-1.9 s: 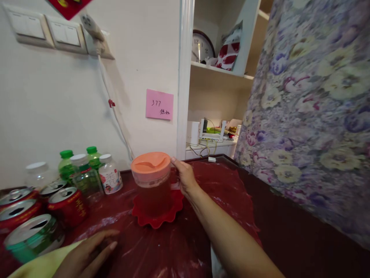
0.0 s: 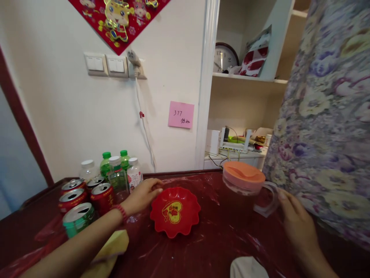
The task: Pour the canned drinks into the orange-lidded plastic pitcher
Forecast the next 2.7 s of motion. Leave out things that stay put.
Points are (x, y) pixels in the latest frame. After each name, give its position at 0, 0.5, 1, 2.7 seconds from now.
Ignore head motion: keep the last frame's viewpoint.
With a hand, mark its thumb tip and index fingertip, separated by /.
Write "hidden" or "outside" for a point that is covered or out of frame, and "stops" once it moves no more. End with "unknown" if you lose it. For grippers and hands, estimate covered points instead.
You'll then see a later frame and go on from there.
thin red plastic table sheet: (179, 249) (205, 226) (207, 225) (217, 224)
left hand: (161, 189)/(163, 186) (178, 180)/(176, 176) (173, 177)/(175, 180) (198, 165)/(198, 166)

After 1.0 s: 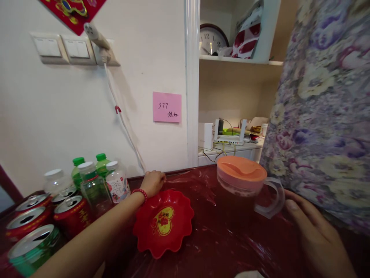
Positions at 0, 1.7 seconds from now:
thin red plastic table sheet: (199, 239) (210, 244)
left hand: (163, 180)/(165, 183) (189, 164)/(190, 165)

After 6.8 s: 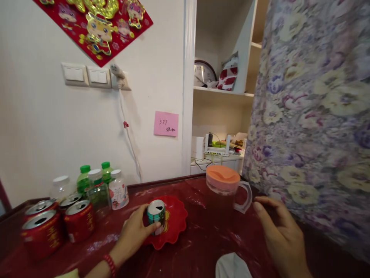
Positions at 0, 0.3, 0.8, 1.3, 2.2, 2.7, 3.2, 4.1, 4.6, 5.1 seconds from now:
orange pitcher lid: (223, 175) (223, 175) (222, 177) (222, 177) (222, 177) (220, 177) (212, 173) (188, 179) (183, 186) (179, 191)
clear plastic pitcher: (220, 198) (220, 198) (220, 202) (220, 202) (219, 203) (218, 203) (209, 200) (192, 209) (189, 215) (190, 218)
left hand: (157, 222)/(152, 206) (145, 211)/(142, 205) (140, 218)/(144, 213) (138, 221)/(141, 212) (138, 222)/(141, 212) (146, 222)/(149, 201) (154, 232)/(151, 203) (153, 234)/(156, 209) (155, 227)/(154, 204) (155, 226)/(152, 203)
right hand: (255, 204)/(256, 201) (252, 183)/(250, 185) (250, 186)/(243, 192) unknown

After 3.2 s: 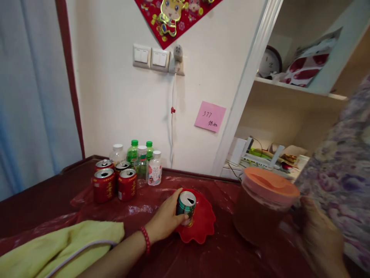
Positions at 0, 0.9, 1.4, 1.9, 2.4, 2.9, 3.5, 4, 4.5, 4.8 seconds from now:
orange pitcher lid: (271, 184) (238, 181) (231, 186) (225, 190) (222, 194) stops
clear plastic pitcher: (260, 213) (240, 216) (236, 221) (237, 225) (236, 228) (236, 229) stops
left hand: (184, 217)/(183, 188) (184, 218)/(188, 196) (187, 213)/(188, 192) (187, 212)/(186, 189) (187, 215)/(187, 192) stops
right hand: (299, 197)/(297, 202) (268, 184)/(263, 192) (259, 185)/(256, 192) (253, 187)/(250, 192) (249, 189)/(251, 199) (248, 189)/(250, 198) (248, 189)/(252, 202) stops

